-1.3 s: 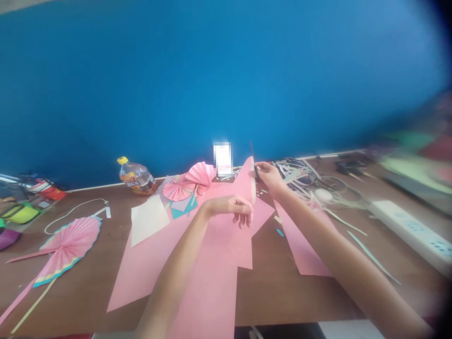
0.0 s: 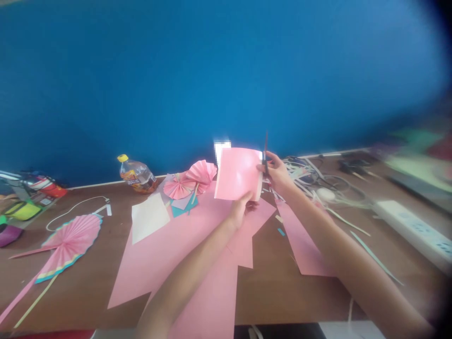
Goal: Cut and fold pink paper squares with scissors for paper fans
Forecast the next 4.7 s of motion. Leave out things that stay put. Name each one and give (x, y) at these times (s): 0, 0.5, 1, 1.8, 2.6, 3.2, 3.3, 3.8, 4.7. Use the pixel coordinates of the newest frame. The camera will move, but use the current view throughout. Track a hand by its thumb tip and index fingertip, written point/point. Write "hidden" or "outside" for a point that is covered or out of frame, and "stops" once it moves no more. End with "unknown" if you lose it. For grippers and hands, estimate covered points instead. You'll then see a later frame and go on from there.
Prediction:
pink paper square with white edges: (239, 174) (242, 185) (205, 178) (199, 177) (199, 178) (199, 177) (199, 178) (201, 176) (207, 175)
black-handled scissors: (266, 157) (254, 163) (253, 172) (235, 186) (235, 186) (235, 187) (235, 187) (236, 186) (238, 181)
left hand: (253, 192)/(256, 197) (263, 200)/(266, 206) (231, 181)/(237, 189) (224, 181)/(228, 185) (224, 181)/(228, 185) (224, 181)/(229, 186) (224, 181)/(228, 185) (226, 181)/(230, 186) (231, 183)/(235, 190)
right hand: (258, 169)/(262, 156) (256, 174)/(257, 159) (249, 174)/(247, 171) (242, 194)/(234, 188) (242, 193)/(234, 187) (241, 194)/(234, 189) (241, 194)/(234, 189) (241, 194)/(234, 186) (239, 190)/(236, 183)

